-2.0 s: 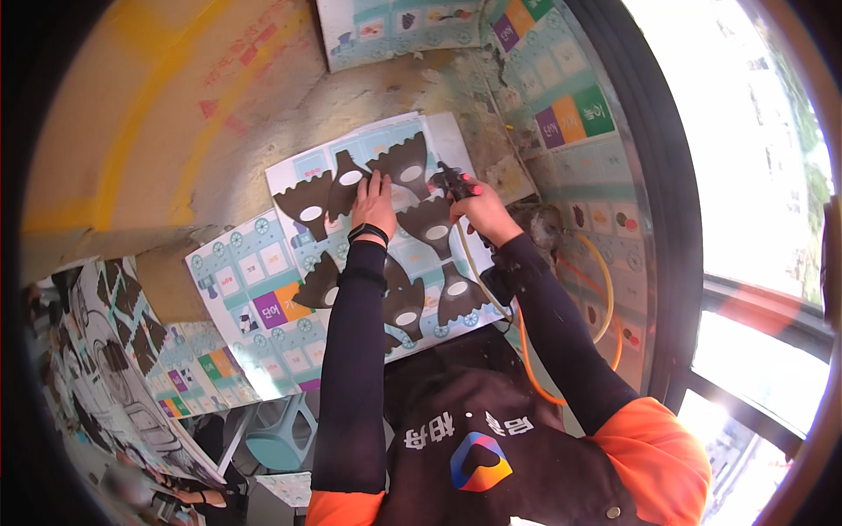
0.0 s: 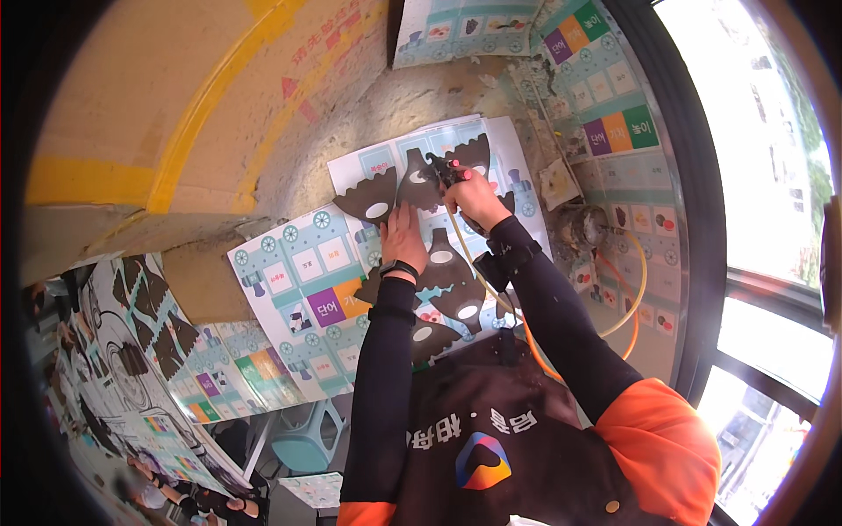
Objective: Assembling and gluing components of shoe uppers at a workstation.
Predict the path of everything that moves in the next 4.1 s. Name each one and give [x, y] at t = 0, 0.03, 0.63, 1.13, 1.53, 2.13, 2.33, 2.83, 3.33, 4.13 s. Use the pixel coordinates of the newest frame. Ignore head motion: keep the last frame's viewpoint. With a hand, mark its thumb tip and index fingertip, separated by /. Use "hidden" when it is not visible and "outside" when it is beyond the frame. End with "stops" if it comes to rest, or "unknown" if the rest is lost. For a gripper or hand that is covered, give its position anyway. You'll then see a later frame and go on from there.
black spray gun with hoses: [446, 172] [447, 172] [453, 172] [453, 174] [456, 175] [455, 180] [457, 173] [420, 203] [372, 233] [399, 216]
left hand: [413, 238]/[412, 206] [414, 237]/[413, 205] [413, 239]/[412, 206] [413, 239]/[412, 207] [413, 240]/[411, 208] [413, 241]/[412, 208] [412, 240]/[412, 208] [372, 248]/[371, 220] [344, 262]/[344, 230] [345, 261]/[345, 227]
right hand: [449, 198]/[447, 191] [450, 195]/[448, 189] [457, 193]/[456, 190] [458, 196]/[455, 190] [462, 194]/[460, 191] [458, 200]/[458, 200] [462, 192]/[461, 190] [427, 231]/[419, 218] [386, 248]/[387, 244] [408, 235]/[407, 230]

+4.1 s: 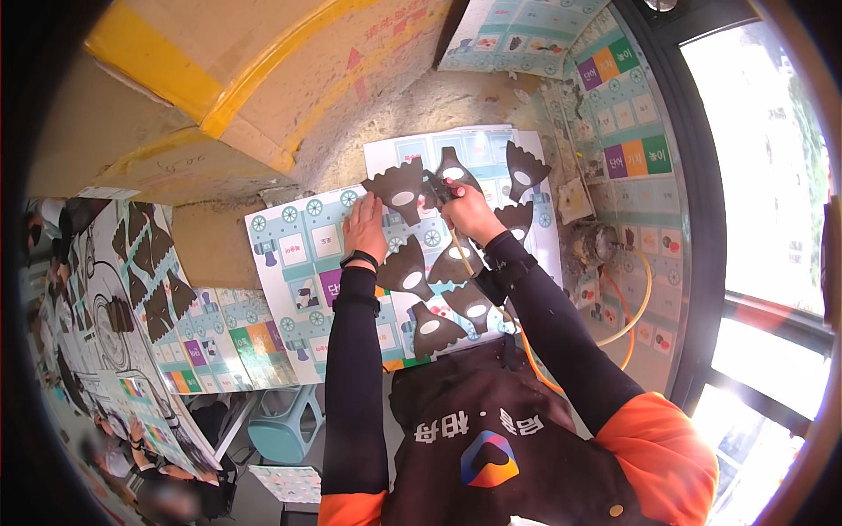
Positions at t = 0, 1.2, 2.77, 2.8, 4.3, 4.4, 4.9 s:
black spray gun with hoses: [438, 191] [433, 203] [543, 250] [552, 257] [567, 287] stops
printed sheet carrying brown shoe pieces: [447, 241] [447, 241] [447, 241] [447, 241] [443, 220] [434, 220] [431, 224]
brown scalloped shoe piece with white oval: [397, 189] [397, 189] [394, 173] [396, 173] [501, 179] [482, 188] [457, 212]
left hand: [370, 232]/[376, 199] [371, 233]/[375, 199] [438, 192]/[441, 173] [452, 190]/[457, 173] [524, 208]/[520, 178] [458, 263]/[446, 239] [360, 430]/[347, 423]
right hand: [444, 210]/[442, 206] [445, 220]/[442, 216] [558, 273]/[554, 250] [567, 280]/[567, 258] [590, 318]/[595, 305] [585, 320]/[590, 307] [559, 326]/[558, 311]

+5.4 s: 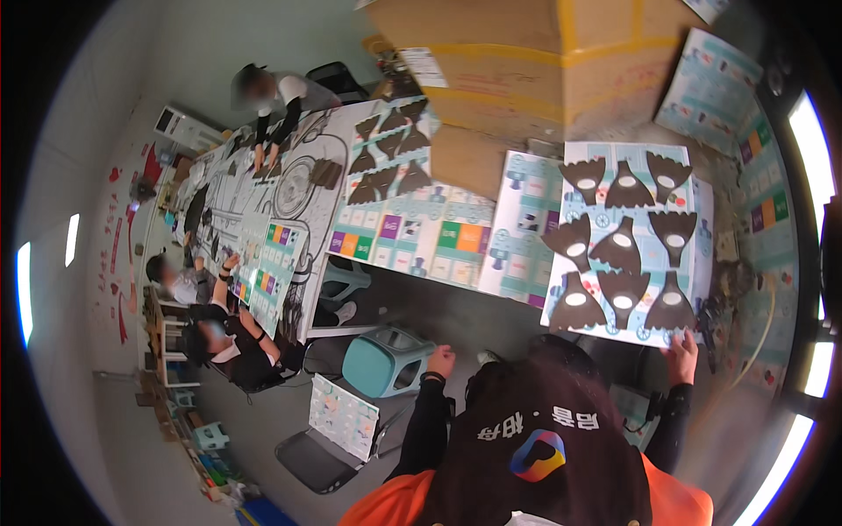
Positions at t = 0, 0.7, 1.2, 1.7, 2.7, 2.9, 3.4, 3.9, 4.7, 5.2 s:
printed sheet carrying brown shoe pieces: [622, 239] [396, 203] [339, 232] [357, 368] [405, 377] [402, 375] [379, 378] [378, 366] stops
brown scalloped shoe piece with white oval: [584, 178] [304, 181] [251, 234] [272, 395] [338, 381] [339, 380] [313, 386] hidden hidden hidden
left hand: [452, 353]/[447, 345] [366, 393]/[368, 391] [368, 398]/[372, 399] [411, 458]/[416, 457] [463, 466]/[465, 465] [464, 463]/[465, 460] [354, 397]/[340, 402] [284, 336]/[266, 330] [277, 327]/[272, 324] [279, 321]/[273, 322]
right hand: [675, 337]/[677, 327] [433, 259]/[444, 248] [363, 235]/[366, 223] [359, 345]/[358, 342] [418, 367]/[417, 365] [417, 369]/[416, 366] [422, 365]/[423, 364] [419, 349]/[422, 347] [238, 353]/[228, 340] [293, 346]/[289, 339]

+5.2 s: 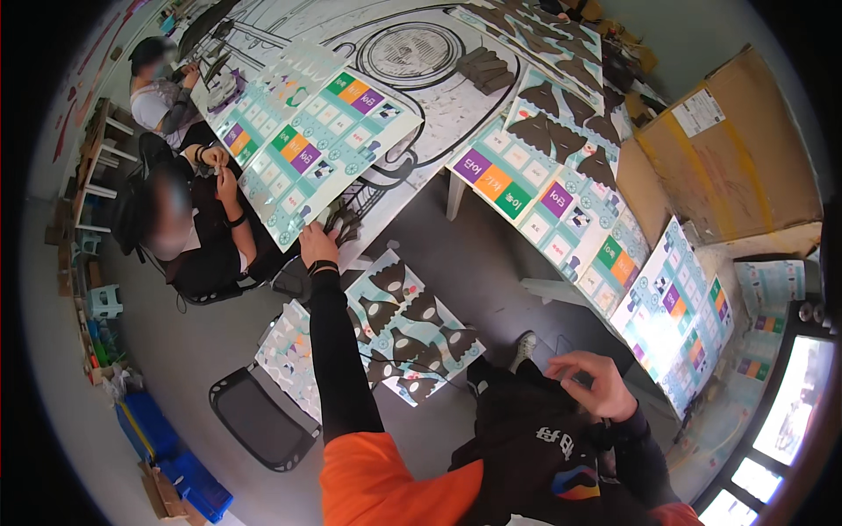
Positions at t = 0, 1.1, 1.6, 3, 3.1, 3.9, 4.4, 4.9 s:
stack of brown shoe pieces: [342, 221] [343, 218] [327, 222] [559, 349] [578, 344] [661, 307] [653, 308] [678, 324]
left hand: [334, 231]/[321, 228] [338, 236]/[323, 222] [339, 239]/[320, 226] [573, 380]/[577, 358] [612, 386]/[616, 363] [695, 317]/[702, 300] [693, 312]/[693, 295] [696, 332]/[701, 321]
right hand: [569, 382]/[554, 362] [576, 382]/[568, 365] [573, 383]/[564, 367] [619, 381]/[628, 344] [627, 383]/[633, 356] [703, 323]/[714, 299] [692, 318]/[703, 294] [712, 337]/[710, 314]

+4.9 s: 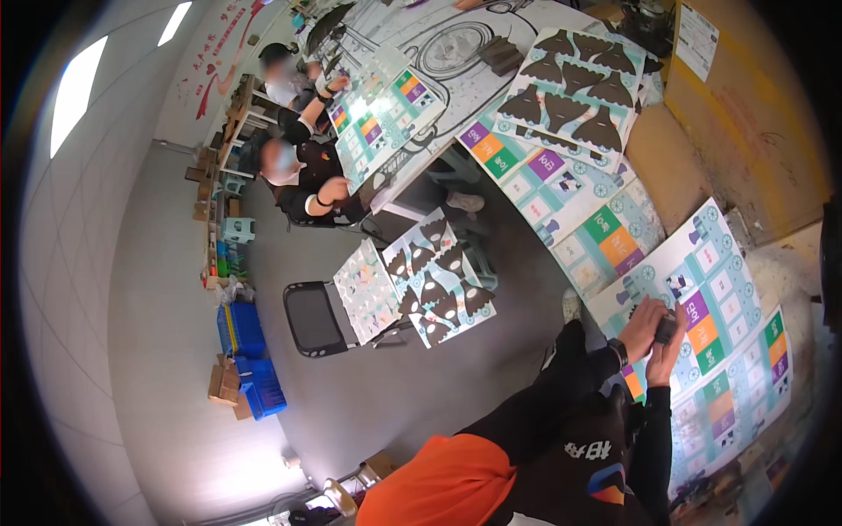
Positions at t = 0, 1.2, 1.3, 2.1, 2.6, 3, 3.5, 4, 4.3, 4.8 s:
stack of brown shoe pieces: [666, 329] [579, 327] [561, 291] [547, 240] [587, 260] [633, 329] [696, 329] [697, 330] [692, 325] [713, 359]
brown shoe piece with pale oval patch: [380, 181] [380, 181] [380, 181] [394, 174] [527, 182] [566, 180] stops
left hand: [658, 332]/[664, 315] [533, 282]/[536, 257] [385, 216]/[387, 208] [368, 172]/[368, 182] [501, 176]/[499, 172] [578, 217]/[561, 192] [684, 334]/[697, 313] [692, 337]/[703, 318] [682, 331]/[695, 317] [709, 372]/[725, 348]
right hand: [659, 338]/[679, 308] [593, 334]/[600, 314] [572, 296]/[578, 281] [547, 239]/[558, 233] [600, 270]/[609, 261] [645, 344]/[663, 343] [689, 345]/[707, 327] [693, 342]/[714, 320] [688, 340]/[709, 318] [716, 373]/[717, 362]

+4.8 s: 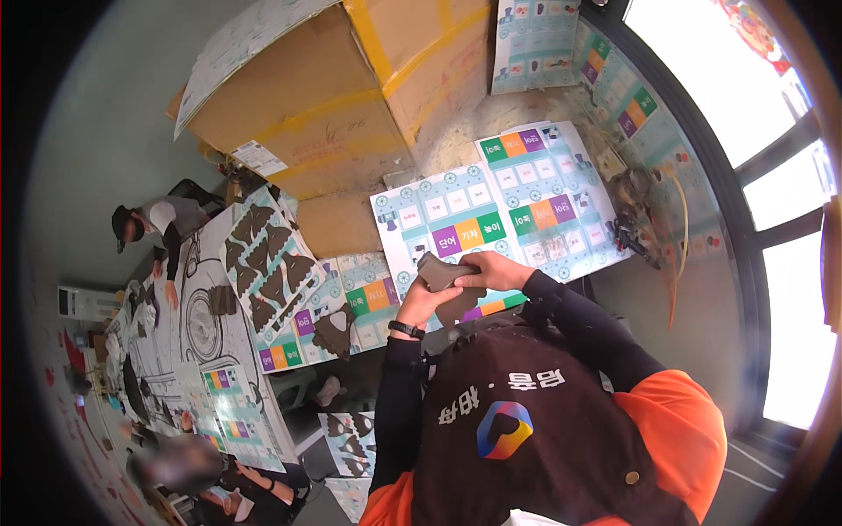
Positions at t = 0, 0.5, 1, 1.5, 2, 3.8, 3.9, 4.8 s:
stack of brown shoe pieces: [451, 283] [436, 272] [461, 276] [467, 286] [463, 282] [573, 197] [569, 196] [558, 194]
left hand: [458, 290]/[450, 265] [439, 285]/[426, 263] [435, 302]/[423, 286] [438, 310]/[422, 294] [434, 298]/[415, 286] [553, 191]/[537, 173] [555, 197]/[540, 182] [559, 202]/[540, 186]
right hand: [457, 285]/[462, 273] [457, 280]/[453, 262] [469, 300]/[467, 274] [483, 302]/[475, 286] [482, 299]/[475, 276] [597, 210]/[595, 204] [584, 189]/[580, 177] [565, 195]/[560, 178]

